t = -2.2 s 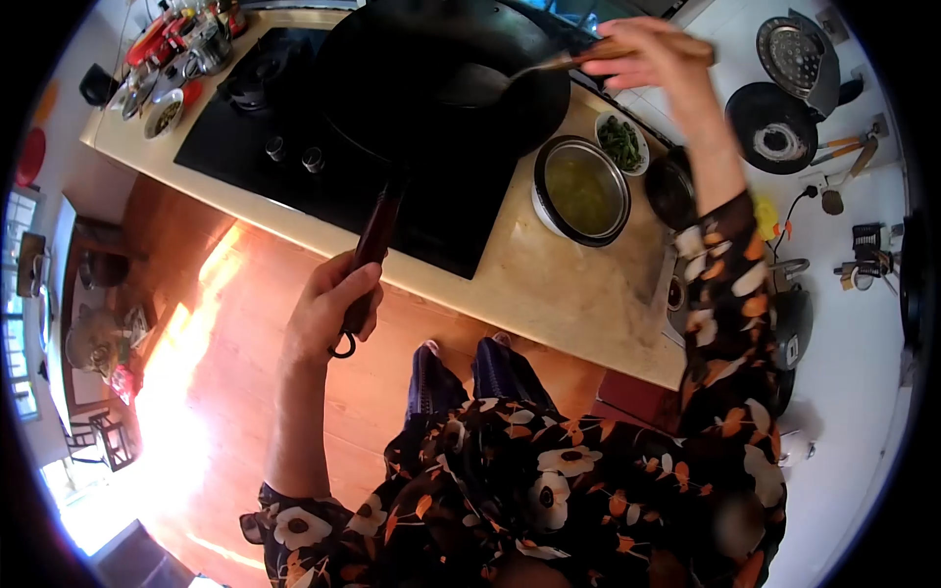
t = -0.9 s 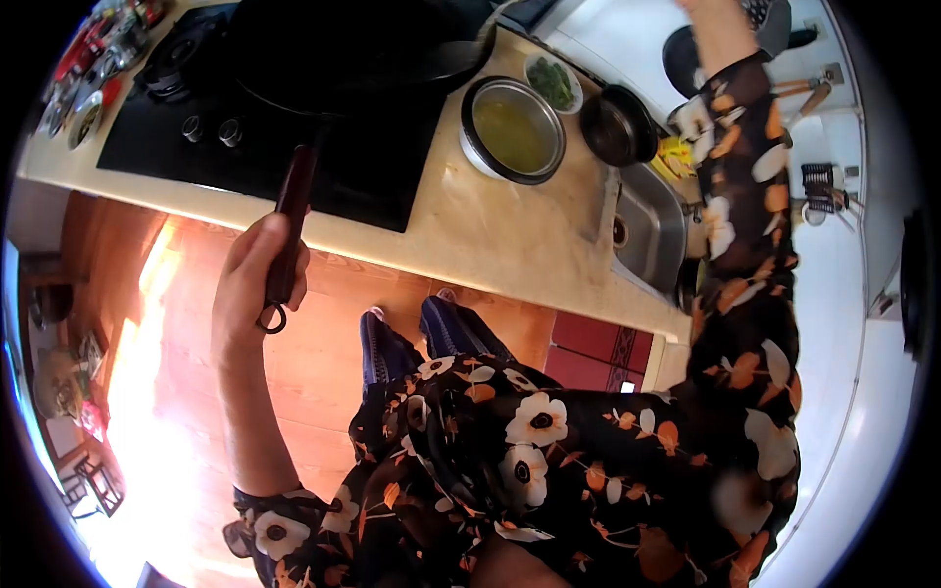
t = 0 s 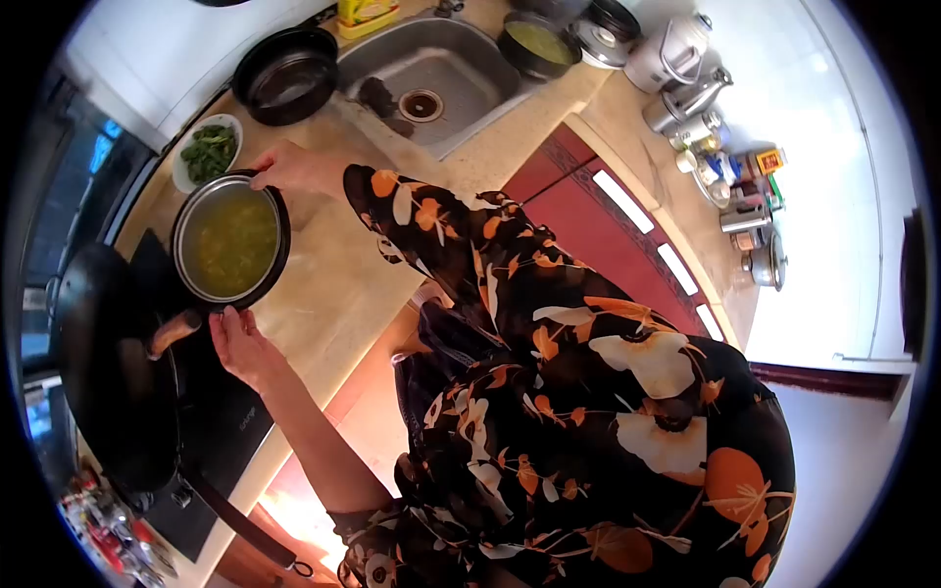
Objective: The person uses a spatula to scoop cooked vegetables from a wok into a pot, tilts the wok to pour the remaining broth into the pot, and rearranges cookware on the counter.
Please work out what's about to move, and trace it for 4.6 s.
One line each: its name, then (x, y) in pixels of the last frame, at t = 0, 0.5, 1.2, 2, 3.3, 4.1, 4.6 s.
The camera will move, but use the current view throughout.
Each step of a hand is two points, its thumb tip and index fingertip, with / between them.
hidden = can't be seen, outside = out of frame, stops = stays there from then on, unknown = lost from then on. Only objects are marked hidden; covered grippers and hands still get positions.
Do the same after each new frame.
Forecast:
metal spatula with wooden handle: (156, 345) (156, 345) hidden hidden (71, 386) hidden (84, 394)
black-rimmed metal pot of soup: (231, 243) (463, 153) (581, 148) (570, 126) stops
left hand: (227, 310)/(218, 306) (416, 201)/(400, 189) (538, 157)/(535, 147) (288, 292)/(275, 279) (232, 387)/(217, 386) stops
right hand: (254, 188)/(250, 183) (527, 129)/(514, 118) (623, 170)/(617, 162) (601, 167)/(591, 181) (33, 321)/(48, 317) unknown

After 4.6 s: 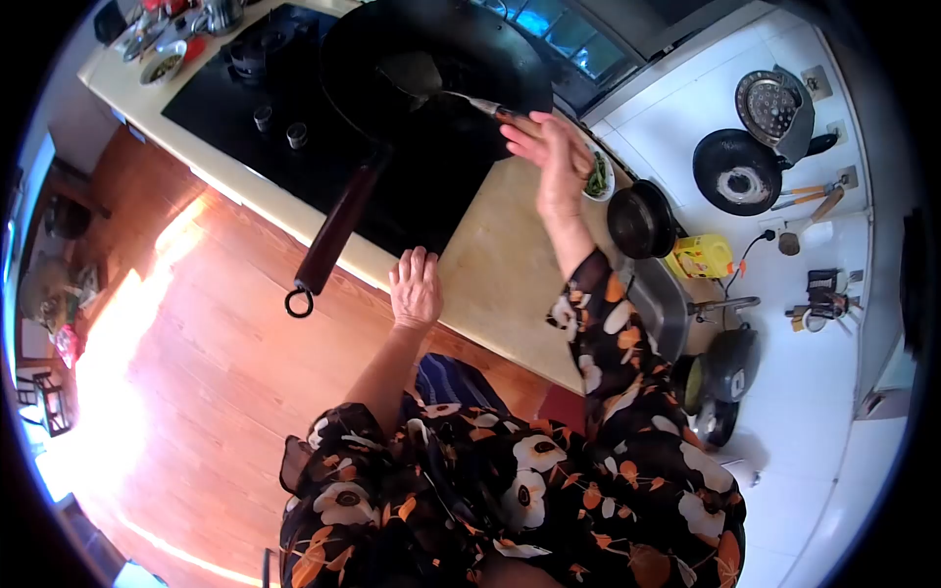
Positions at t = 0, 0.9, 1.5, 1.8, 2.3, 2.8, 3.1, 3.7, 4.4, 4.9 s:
black wok with long handle: (435, 76) (435, 76) (449, 87) (452, 87) (443, 81) (466, 118) (536, 222) (642, 383) (690, 392) (709, 388)
metal spatula with wooden handle: (482, 106) (563, 91) (513, 66) (591, 92) (504, 95) (642, 136) (698, 283) (715, 426) (729, 419) (747, 399)
left hand: (434, 274)/(432, 253) (433, 274)/(431, 254) (332, 193)/(345, 228) (373, 234)/(349, 239) (372, 231)/(352, 225) (341, 275)/(332, 266) (383, 347)/(379, 337) (556, 428)/(551, 418) (620, 435)/(620, 427) (638, 452)/(632, 443)
right hand: (558, 116)/(539, 110) (639, 49)/(620, 54) (594, 68)/(572, 59) (686, 33)/(665, 36) (579, 92)/(558, 85) (716, 111)/(695, 107) (786, 264)/(767, 264) (745, 448)/(737, 438) (763, 419)/(754, 416) (775, 378)/(768, 379)

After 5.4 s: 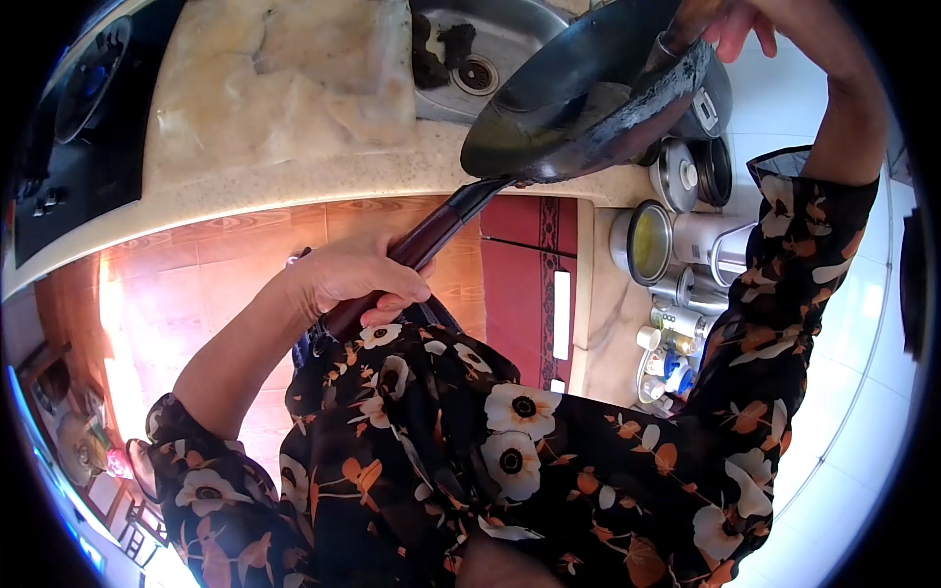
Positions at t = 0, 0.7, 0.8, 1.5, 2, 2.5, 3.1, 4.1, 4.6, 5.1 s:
black wok with long handle: (585, 96) (580, 107) (580, 109) (302, 67) hidden (80, 76) (75, 73) hidden hidden hidden
metal spatula with wooden handle: (659, 59) (670, 76) (676, 82) outside outside outside hidden hidden (506, 31) hidden
left hand: (427, 295)/(410, 280) (410, 324)/(397, 307) (400, 337)/(388, 317) (161, 411)/(153, 392) (31, 292)/(26, 292) (31, 264)/(27, 260) unknown
right hand: outside outside/(722, 18) outside/(730, 25) (850, 94)/(797, 46) outside outside unknown

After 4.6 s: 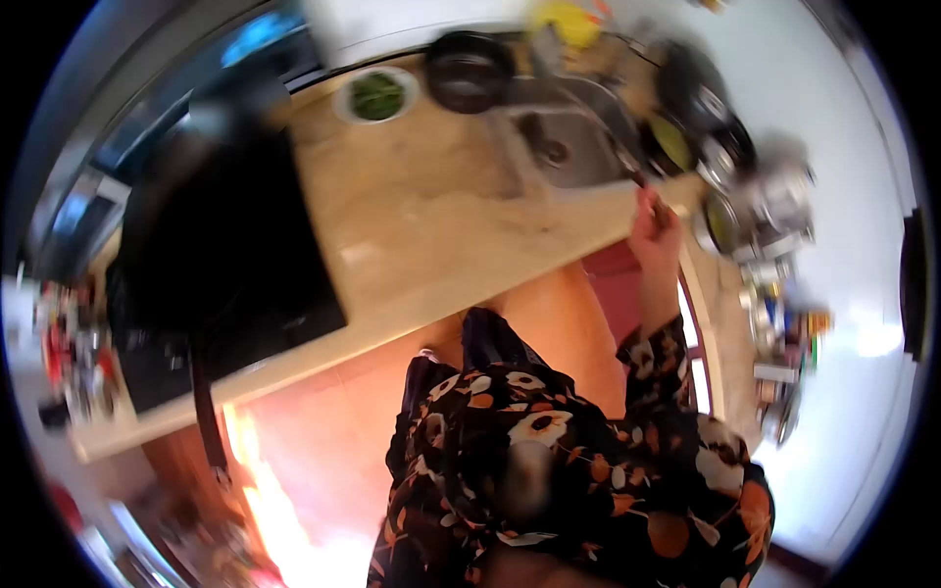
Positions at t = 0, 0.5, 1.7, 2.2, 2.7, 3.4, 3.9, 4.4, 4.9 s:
metal spatula with wooden handle: (600, 125) (225, 186) (588, 119) (232, 224) (245, 236) (245, 236) (245, 236) hidden hidden
left hand: (394, 500)/(395, 499) (425, 503)/(427, 500) (392, 507)/(397, 510) (405, 483)/(407, 480) (450, 498)/(450, 495) (450, 471)/(452, 470) (484, 434)/(483, 432) (485, 422)/(481, 420) (633, 276)/(630, 270)
right hand: (667, 206)/(651, 189) (212, 148)/(212, 153) (658, 206)/(643, 190) (246, 240)/(238, 237) (326, 252)/(280, 219) (859, 253)/(882, 170) (804, 230)/(819, 165) (636, 305)/(629, 291) (739, 276)/(732, 277)

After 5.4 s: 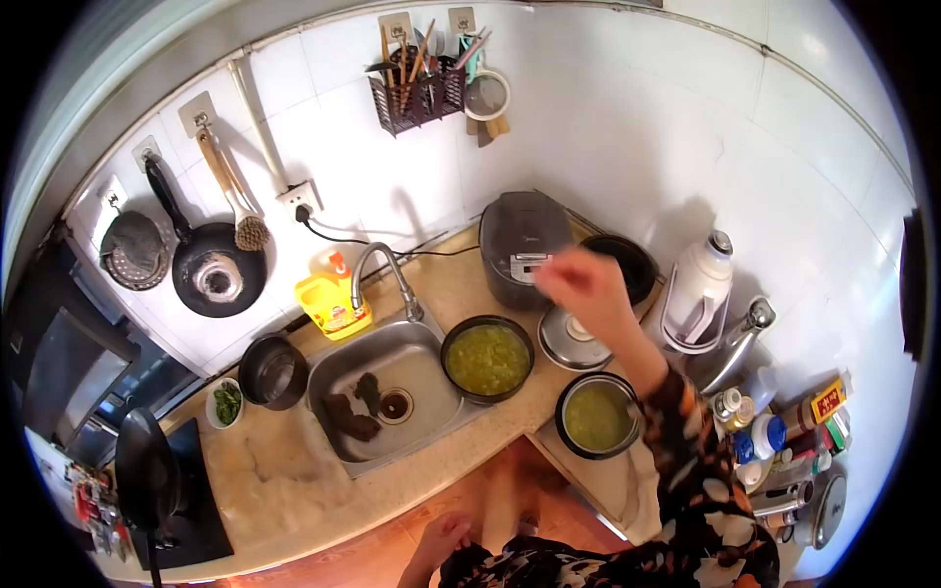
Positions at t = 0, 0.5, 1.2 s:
dark ladle: (412, 71) (380, 75) (312, 225)
left hand: (467, 526)/(470, 518) (402, 548)/(407, 541) (364, 387)/(364, 370)
right hand: (543, 277)/(539, 271) (393, 74)/(402, 61) (370, 201)/(365, 195)

